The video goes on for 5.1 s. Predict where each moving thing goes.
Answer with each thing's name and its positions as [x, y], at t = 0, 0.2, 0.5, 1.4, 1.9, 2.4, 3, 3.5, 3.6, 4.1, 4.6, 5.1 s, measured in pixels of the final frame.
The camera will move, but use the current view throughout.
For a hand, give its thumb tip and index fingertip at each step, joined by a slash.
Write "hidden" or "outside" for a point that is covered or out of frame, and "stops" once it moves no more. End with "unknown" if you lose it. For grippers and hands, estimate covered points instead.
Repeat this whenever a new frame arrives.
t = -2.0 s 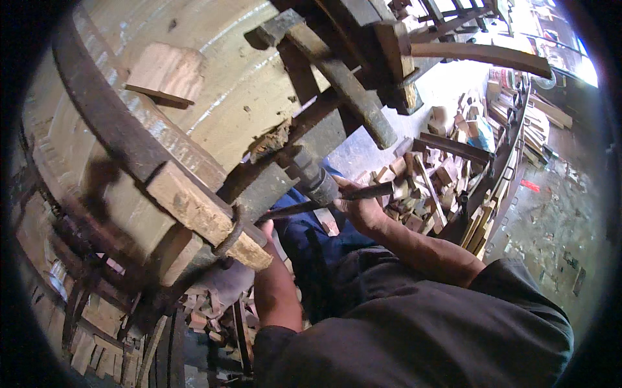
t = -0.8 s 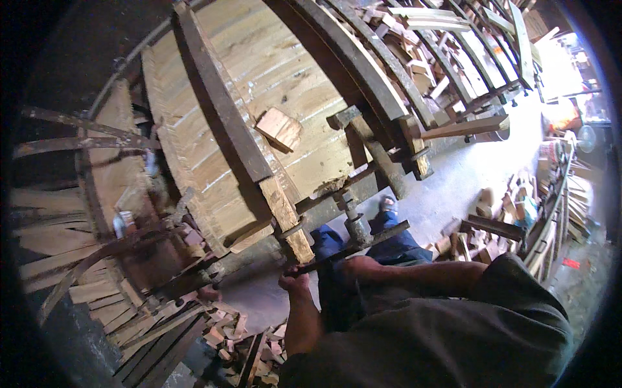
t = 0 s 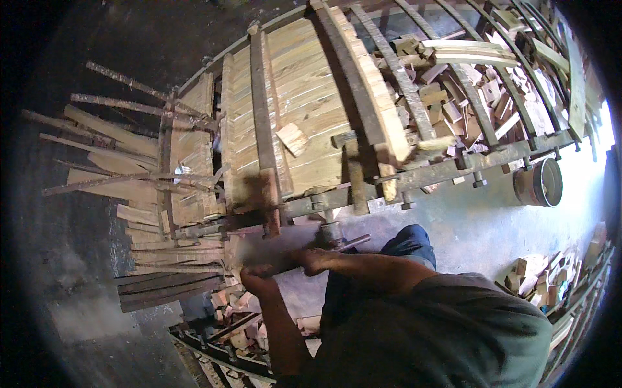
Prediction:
metal T-handle socket wrench: [321, 250] [319, 258] [324, 256] [269, 266] [283, 262] [267, 257] [258, 252] [259, 252] [256, 254] [266, 255] [304, 257] [319, 249]
left hand: [242, 265]/[251, 269] [254, 267]/[260, 273] [268, 262]/[268, 271] [220, 261]/[221, 265] [249, 252]/[251, 253] [225, 252]/[228, 255] [210, 267]/[215, 274] [267, 279]/[258, 280] [279, 281]/[270, 280] [301, 287]/[304, 276] [347, 260]/[347, 261] [320, 257]/[323, 246]
right hand: [310, 271]/[301, 262] [324, 257]/[319, 251] [358, 231]/[359, 231] [279, 251]/[286, 247] [278, 247]/[290, 243] [275, 240]/[283, 240] [240, 276]/[240, 272] [276, 271]/[273, 261] [294, 267]/[298, 259] [281, 260]/[286, 250] [361, 242]/[366, 235] [355, 235]/[354, 235]

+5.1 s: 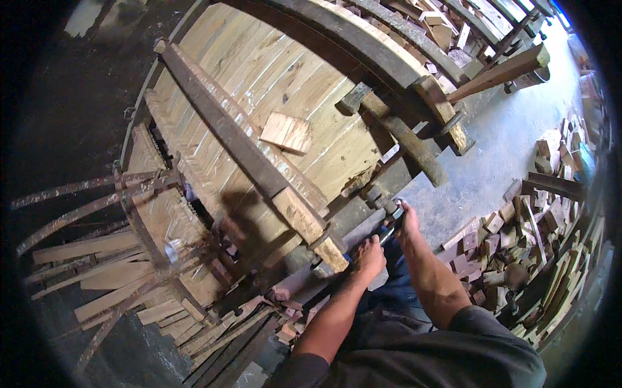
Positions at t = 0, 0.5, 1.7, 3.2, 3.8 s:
metal T-handle socket wrench: [374, 244] [361, 256] [341, 297] [353, 270] [319, 272]
left hand: [382, 252]/[376, 238] [375, 260]/[374, 245] [341, 303]/[345, 297] [313, 274]/[312, 278] [261, 316]/[267, 316]
right hand: [401, 206]/[399, 207] [400, 211]/[400, 216] [371, 256]/[360, 254] [350, 273]/[353, 267] [448, 223]/[447, 223]

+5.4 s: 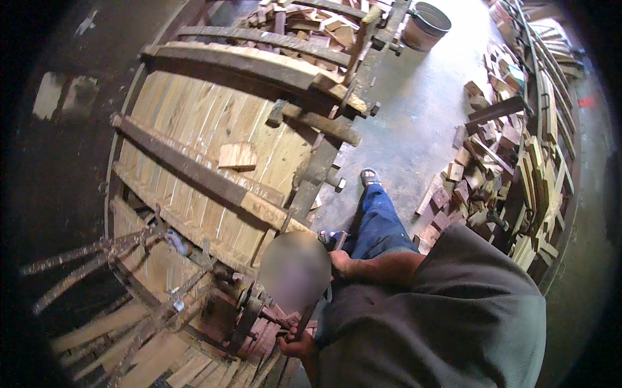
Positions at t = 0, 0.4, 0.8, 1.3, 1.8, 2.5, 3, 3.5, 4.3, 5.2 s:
metal T-handle socket wrench: [325, 278] [361, 242] [388, 175] [391, 149] [393, 157] [410, 147] [415, 135] [393, 145] [384, 143] [393, 129]
left hand: [276, 334]/[284, 337] [291, 265]/[291, 267] [337, 217]/[336, 211] [360, 206]/[350, 203] [361, 196]/[357, 198] [361, 192]/[366, 183] [367, 180]/[369, 172] [352, 189]/[357, 192] [341, 222]/[352, 217] [403, 165]/[414, 168]
right hand: [321, 260]/[323, 263] [363, 232]/[360, 238] [392, 162]/[388, 165] [397, 125]/[396, 128] [405, 127]/[406, 126] [412, 131]/[411, 128] [409, 129]/[408, 126] [406, 135]/[404, 135] [378, 198]/[367, 197] [396, 180]/[387, 182]

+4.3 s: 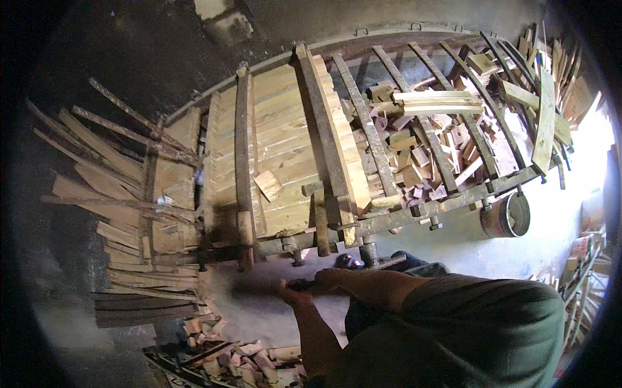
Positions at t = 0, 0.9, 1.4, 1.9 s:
metal T-handle socket wrench: [358, 270] [360, 268] [355, 274] [354, 284]
left hand: [279, 280]/[288, 284] [315, 292]/[322, 299] [323, 283]/[334, 291] [315, 287]/[328, 295]
right hand: [314, 292]/[311, 285] [329, 296]/[326, 291] [347, 285]/[346, 285] [352, 285]/[350, 287]

